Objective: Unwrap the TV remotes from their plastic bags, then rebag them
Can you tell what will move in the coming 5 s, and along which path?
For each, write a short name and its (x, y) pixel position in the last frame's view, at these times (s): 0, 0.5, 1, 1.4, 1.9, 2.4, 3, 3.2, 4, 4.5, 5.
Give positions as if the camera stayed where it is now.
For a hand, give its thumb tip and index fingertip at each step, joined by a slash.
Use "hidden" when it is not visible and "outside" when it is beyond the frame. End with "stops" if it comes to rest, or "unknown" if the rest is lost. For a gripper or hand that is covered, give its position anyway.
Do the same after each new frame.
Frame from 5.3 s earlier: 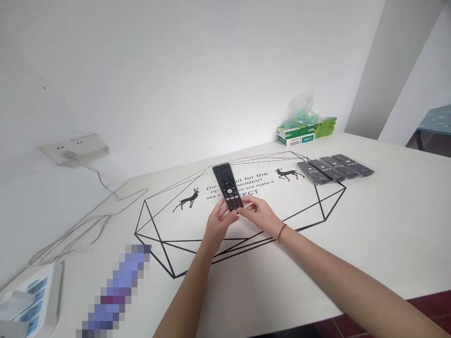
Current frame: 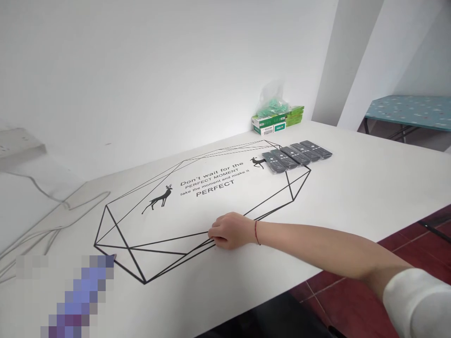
black TV remote: (273, 162) (273, 162) (273, 162) (273, 162) (273, 162) (270, 160) (270, 164) (265, 165) (207, 190) (209, 199) (211, 221)
clear plastic bag: (273, 162) (273, 162) (273, 162) (273, 162) (273, 162) (269, 160) (270, 164) (265, 164) (207, 194) (193, 190) (136, 214)
right hand: (215, 239)/(216, 241) (216, 240)/(216, 242) (227, 219)/(227, 219) (230, 212)/(230, 213) (246, 184)/(246, 187) (268, 171)/(270, 171) (267, 175)/(272, 167) (262, 170)/(268, 166) (221, 212)/(223, 187) (215, 221)/(214, 219) (213, 234)/(218, 236)

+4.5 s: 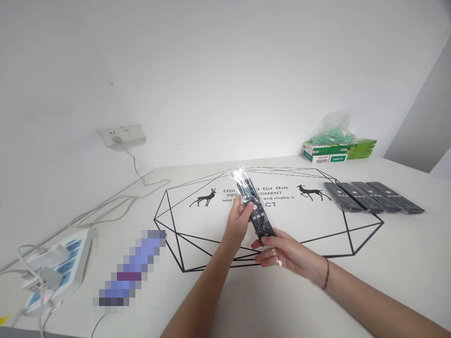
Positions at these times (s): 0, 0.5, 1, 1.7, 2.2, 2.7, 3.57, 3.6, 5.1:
black TV remote: (256, 212) (253, 235) (255, 235) (254, 235) (262, 222) (262, 216) (263, 217) (263, 217) (259, 215)
clear plastic bag: (250, 200) (196, 205) (182, 213) (181, 220) (187, 218) stops
left hand: (253, 201)/(251, 191) (193, 194)/(181, 188) (189, 219)/(187, 213) (200, 218)/(194, 217) (232, 202)/(237, 205) (267, 217)/(268, 221) (260, 212)/(259, 222) (260, 212)/(259, 223) (260, 212)/(261, 211)
right hand: (260, 237)/(257, 234) (256, 249)/(258, 254) (257, 247)/(259, 251) (257, 249)/(260, 253) (268, 223)/(259, 242) (262, 227)/(263, 230) (264, 225)/(260, 247) (264, 224)/(260, 247) (260, 229)/(258, 241)

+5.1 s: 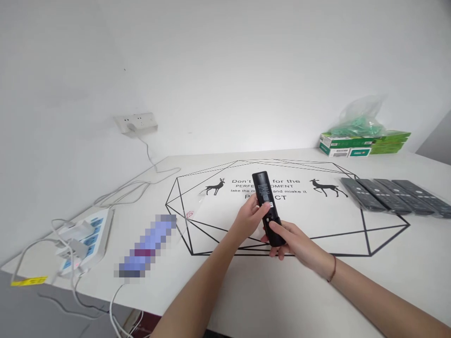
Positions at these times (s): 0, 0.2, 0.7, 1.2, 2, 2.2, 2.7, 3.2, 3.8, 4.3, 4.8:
black TV remote: (268, 207) (247, 192) (215, 203) (212, 201) (208, 204) (207, 207) (207, 207) (206, 204) (210, 196) (206, 206) (206, 206)
black TV remote: (362, 194) (362, 194) (362, 194) (362, 194) (362, 194) (362, 194) (362, 194) (362, 194) (359, 186) (355, 191) (277, 200)
clear plastic bag: (362, 194) (362, 194) (362, 194) (362, 194) (362, 194) (362, 194) (362, 194) (362, 194) (359, 186) (356, 191) (277, 200)
black battery cover: (275, 232) (275, 232) (273, 235) (270, 239) (266, 247) (253, 253) (199, 246) (202, 239) (198, 238) stops
left hand: (270, 204)/(271, 202) (246, 189)/(246, 183) (221, 208)/(213, 198) (212, 204)/(208, 201) (208, 198)/(206, 196) (197, 189)/(198, 188) (198, 191)/(202, 189) (214, 207)/(213, 200) (226, 201)/(219, 196) (245, 209)/(243, 205) (262, 203)/(264, 213)
right hand: (268, 221)/(265, 232) (268, 220)/(265, 233) (266, 226)/(269, 239) (263, 241)/(269, 247) (272, 262)/(260, 244) (256, 266)/(249, 248) (195, 276)/(196, 249) (198, 262)/(196, 238) (338, 200)/(340, 194) (350, 202)/(357, 196) (289, 205)/(289, 201)

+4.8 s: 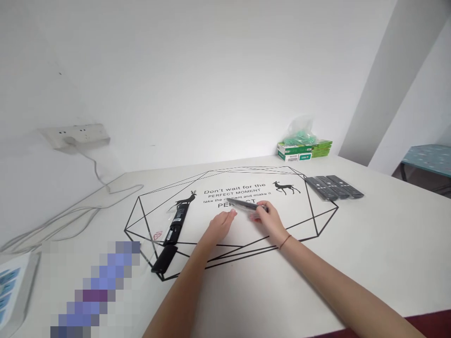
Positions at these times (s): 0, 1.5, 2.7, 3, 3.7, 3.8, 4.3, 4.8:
black TV remote: (247, 205) (226, 214) (224, 227) (226, 226) (236, 212) (234, 213) (230, 216) (231, 217)
clear plastic bag: (247, 205) (222, 205) (153, 236) (154, 237) stops
left hand: (234, 210)/(237, 219) (214, 195)/(220, 191) (164, 221)/(159, 220) (167, 227)/(165, 220) (229, 207)/(235, 209) (235, 211)/(238, 211) (232, 208)/(232, 215) (235, 212)/(234, 220)
right hand: (258, 208)/(257, 204) (230, 232)/(228, 232) (228, 241)/(228, 242) (228, 240)/(228, 242) (243, 211)/(232, 224) (239, 214)/(233, 226) (233, 222)/(229, 232) (233, 224)/(230, 231)

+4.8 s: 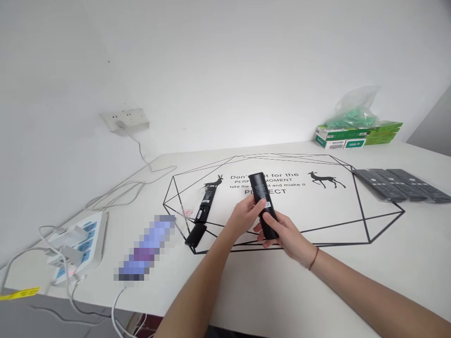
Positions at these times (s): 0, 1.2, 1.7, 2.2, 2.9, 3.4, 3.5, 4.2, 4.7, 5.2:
black TV remote: (264, 205) (237, 192) (225, 200) (224, 201) (220, 202) (218, 200) (218, 200) (216, 206) stops
black battery cover: (269, 226) (260, 214) (260, 213) (259, 215) (259, 224) (261, 225) (258, 229) (222, 244) (209, 238) (208, 235)
left hand: (265, 200)/(263, 207) (233, 187)/(232, 179) (225, 196)/(222, 197) (228, 202)/(224, 198) (223, 202)/(222, 198) (221, 202)/(220, 197) (222, 202)/(220, 196) (200, 192)/(203, 191) stops
right hand: (263, 212)/(258, 218) (258, 217)/(256, 215) (260, 217)/(258, 219) (258, 219)/(258, 222) (260, 226)/(269, 239) (265, 224)/(263, 224) (263, 228)/(262, 230) (228, 258)/(215, 248) (213, 247)/(204, 243) (197, 259)/(196, 249)

